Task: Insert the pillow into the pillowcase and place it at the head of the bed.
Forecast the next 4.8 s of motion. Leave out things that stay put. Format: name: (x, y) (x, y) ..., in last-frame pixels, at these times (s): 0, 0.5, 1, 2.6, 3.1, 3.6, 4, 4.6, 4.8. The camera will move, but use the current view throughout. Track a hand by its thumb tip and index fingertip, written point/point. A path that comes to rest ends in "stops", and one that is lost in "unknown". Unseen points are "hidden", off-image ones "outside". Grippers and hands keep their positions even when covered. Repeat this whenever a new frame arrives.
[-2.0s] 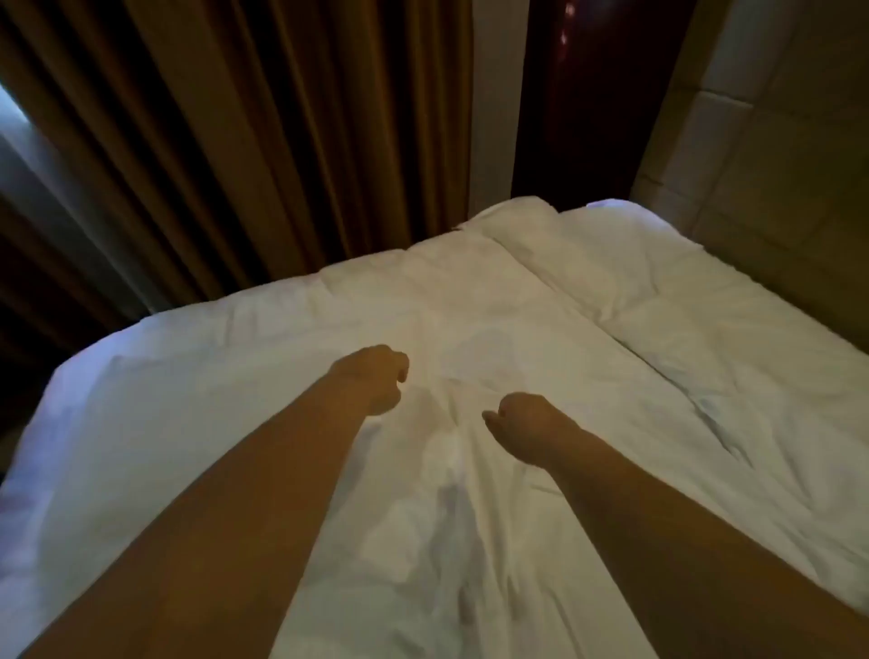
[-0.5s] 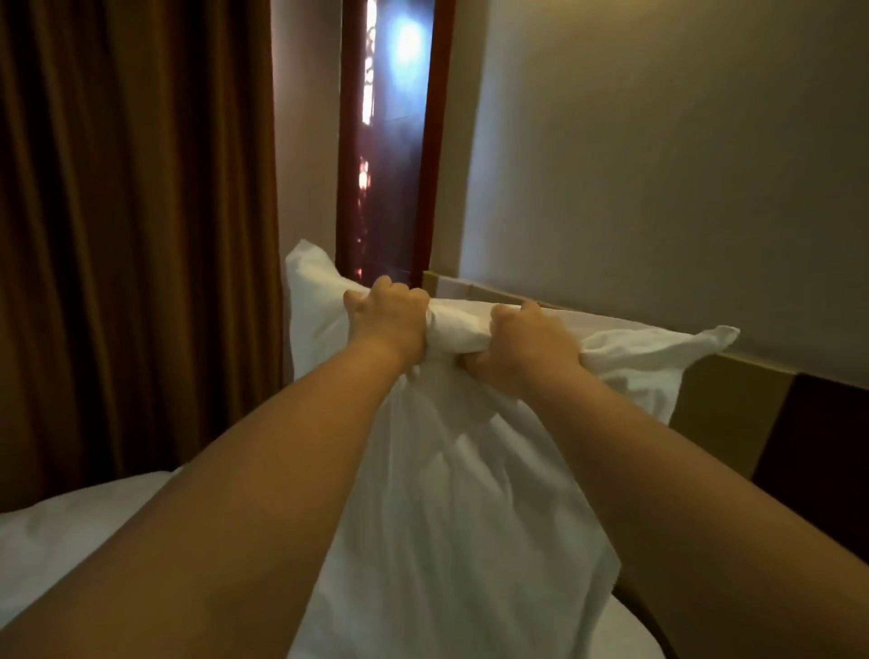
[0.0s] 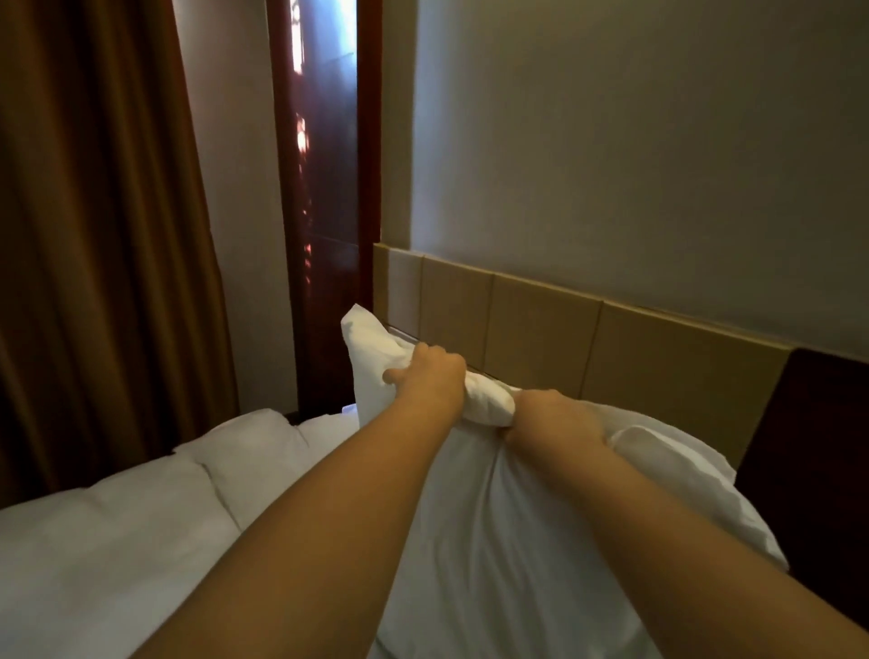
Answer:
white pillow in pillowcase: (523, 537) (596, 441) (446, 314) (422, 334) (466, 399) (466, 399) (466, 399) (466, 399) (439, 393)
flat white pillow: hidden hidden hidden (407, 386) (407, 386) (382, 439) (380, 447) (367, 444) (367, 444)
left hand: (451, 417)/(449, 369) (514, 309)/(513, 302) (405, 231)/(404, 222) (415, 327)/(417, 320) (379, 456)/(380, 455) (376, 481)/(382, 486) (368, 471)/(365, 477) (404, 369)/(402, 367) (427, 332)/(427, 315)
right hand: (508, 425)/(508, 410) (576, 347)/(571, 341) (437, 257)/(435, 247) (428, 316)/(426, 311) (423, 443)/(422, 444) (391, 493)/(401, 493) (376, 489)/(369, 497) (411, 374)/(414, 379) (436, 337)/(440, 328)

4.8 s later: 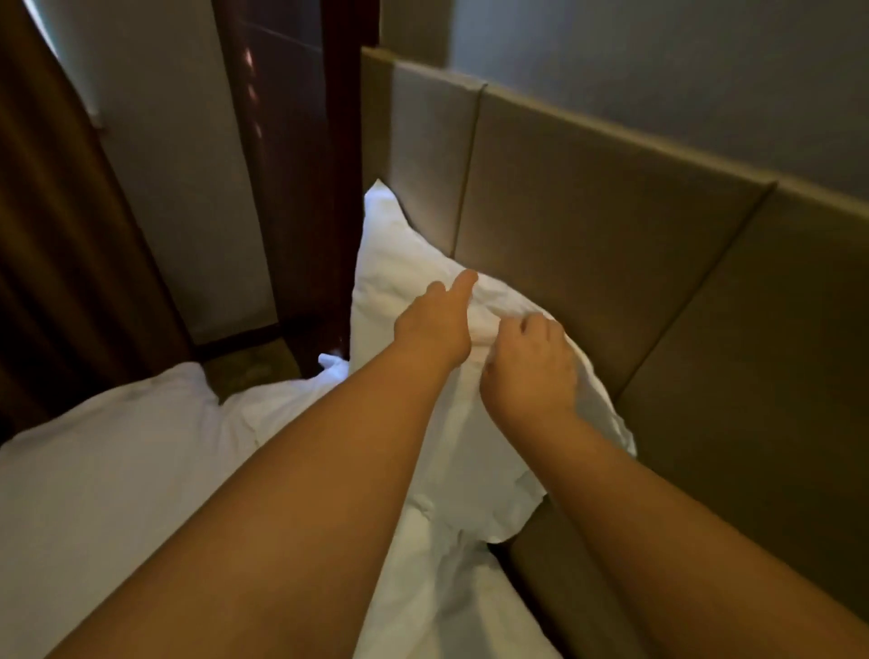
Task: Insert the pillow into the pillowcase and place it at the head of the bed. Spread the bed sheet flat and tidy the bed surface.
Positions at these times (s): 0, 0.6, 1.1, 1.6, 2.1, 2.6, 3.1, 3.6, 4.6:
white pillow in pillowcase: (468, 374) (458, 375) (444, 414) stops
left hand: (465, 321)/(469, 274) (535, 339)/(535, 312) (541, 597)/(526, 544) unknown
right hand: (490, 353)/(503, 322) (550, 344)/(547, 333) (577, 641)/(558, 584) unknown

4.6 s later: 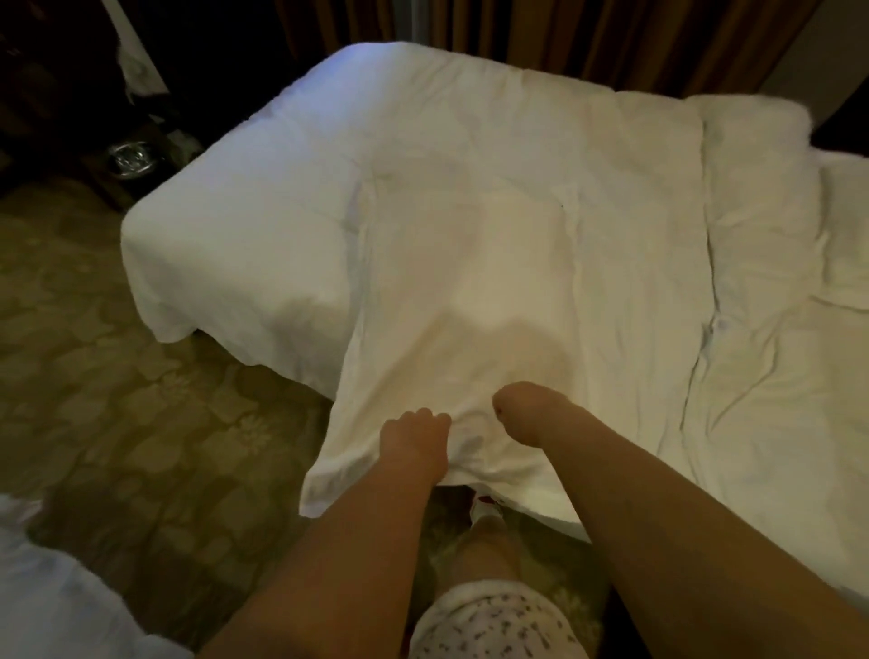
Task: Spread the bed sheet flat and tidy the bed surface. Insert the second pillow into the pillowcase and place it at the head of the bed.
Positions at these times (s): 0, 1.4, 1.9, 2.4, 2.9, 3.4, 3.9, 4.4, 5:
white pillow in pillowcase: (462, 340) (431, 189) (433, 264) (463, 283) (640, 337) (681, 412) (681, 412) (684, 418) outside
left hand: (441, 445)/(444, 420) (400, 153)/(395, 154) (386, 217)/(385, 228) (443, 176)/(444, 185) outside outside (842, 226)/(830, 223) (798, 299)/(765, 293) outside
right hand: (508, 413)/(503, 412) (448, 146)/(445, 156) (379, 196)/(376, 200) (438, 159)/(436, 157) outside outside outside (793, 304)/(801, 311) outside

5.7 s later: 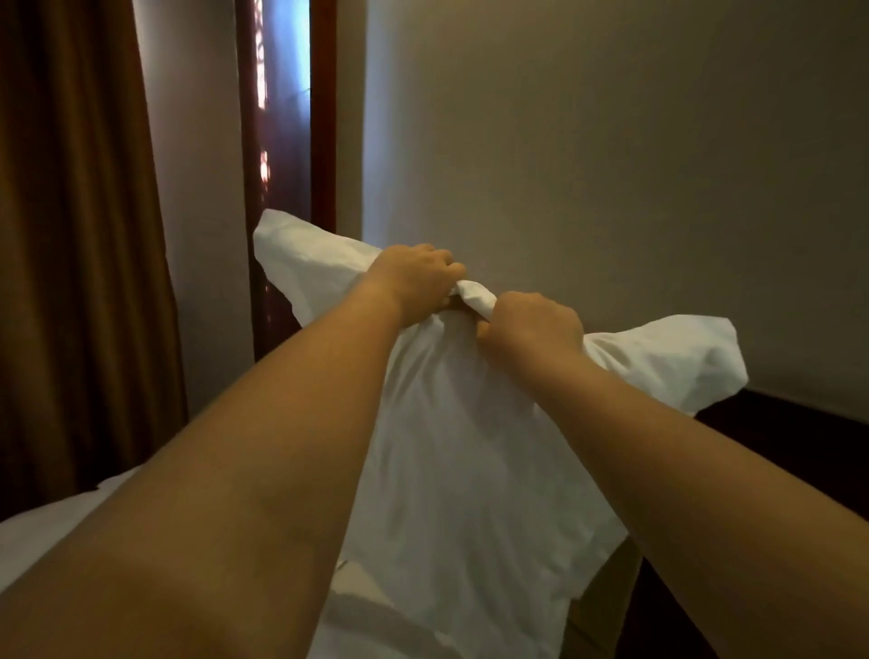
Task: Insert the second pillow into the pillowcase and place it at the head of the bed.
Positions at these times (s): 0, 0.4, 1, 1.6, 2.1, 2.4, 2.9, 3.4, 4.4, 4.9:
white pillow in pillowcase: (482, 442) (478, 487) (505, 535) (508, 504) (500, 524) (497, 523) (502, 509) (542, 541) stops
left hand: (462, 292)/(456, 273) (435, 349)/(439, 347) (447, 418)/(454, 403) (439, 379)/(446, 374) (458, 400)/(452, 395) (496, 429)/(497, 426) (503, 446)/(505, 429) (372, 571)/(376, 564) (312, 589)/(316, 593) (357, 653)/outside
right hand: (489, 311)/(492, 310) (455, 366)/(462, 373) (498, 452)/(506, 435) (508, 409)/(512, 414) (524, 439)/(525, 436) (538, 448)/(543, 450) (512, 445)/(515, 441) (417, 542)/(416, 545) (311, 597)/(311, 593) (384, 636)/(386, 643)

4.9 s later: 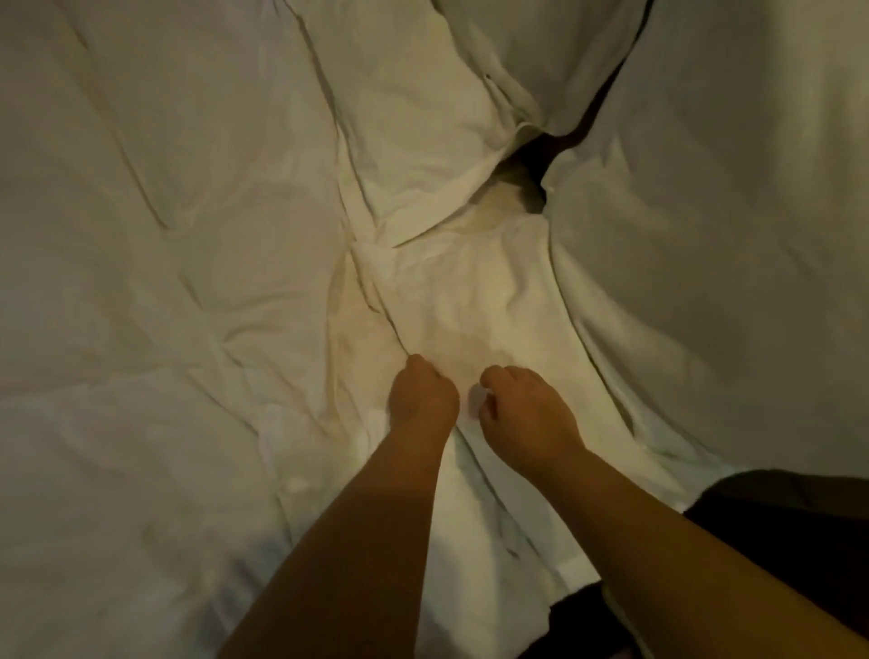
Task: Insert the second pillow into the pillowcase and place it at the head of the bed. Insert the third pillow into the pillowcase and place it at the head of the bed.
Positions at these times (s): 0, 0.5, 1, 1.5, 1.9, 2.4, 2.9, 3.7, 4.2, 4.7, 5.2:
white pillow in pillowcase: (726, 258) (726, 258) (726, 258) (726, 258) (726, 258) outside outside hidden hidden hidden hidden
flat white pillow: (523, 367) (505, 355) (505, 352) (512, 366) (512, 366) (512, 366) hidden hidden hidden hidden hidden
left hand: (433, 376)/(426, 373) (483, 444)/(488, 461) (495, 450)/(497, 482) (652, 528)/(627, 499) outside outside outside unknown
right hand: (481, 390)/(482, 395) (530, 549)/(532, 534) (538, 536)/(537, 552) (702, 586)/(709, 622) outside outside outside unknown

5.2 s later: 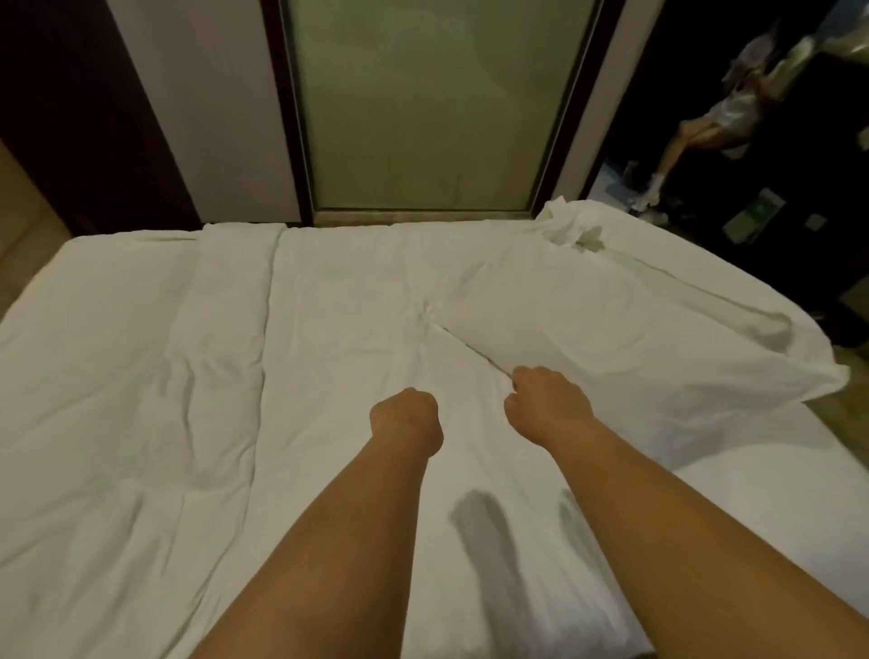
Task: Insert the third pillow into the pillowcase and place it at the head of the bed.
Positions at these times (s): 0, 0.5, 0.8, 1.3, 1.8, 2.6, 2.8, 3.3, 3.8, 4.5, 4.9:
white pillow in loose pillowcase: (625, 347) (625, 347) (608, 349) (596, 354) (489, 518) (444, 533) (444, 533) (450, 550) (404, 528) outside outside
left hand: (415, 421)/(421, 420) (555, 370)/(530, 378) (578, 353)/(563, 379) (568, 351)/(558, 371) (487, 518)/(454, 531) (352, 462)/(340, 463) (355, 406)/(348, 403) (387, 427)/(359, 413) (340, 422)/(311, 433) unknown
right hand: (522, 388)/(521, 385) (599, 367)/(621, 345) (603, 388)/(608, 372) (600, 363)/(590, 360) (525, 574)/(509, 568) (442, 426)/(442, 440) (417, 375)/(403, 375) (406, 421)/(402, 394) (369, 410)/(371, 403) outside outside

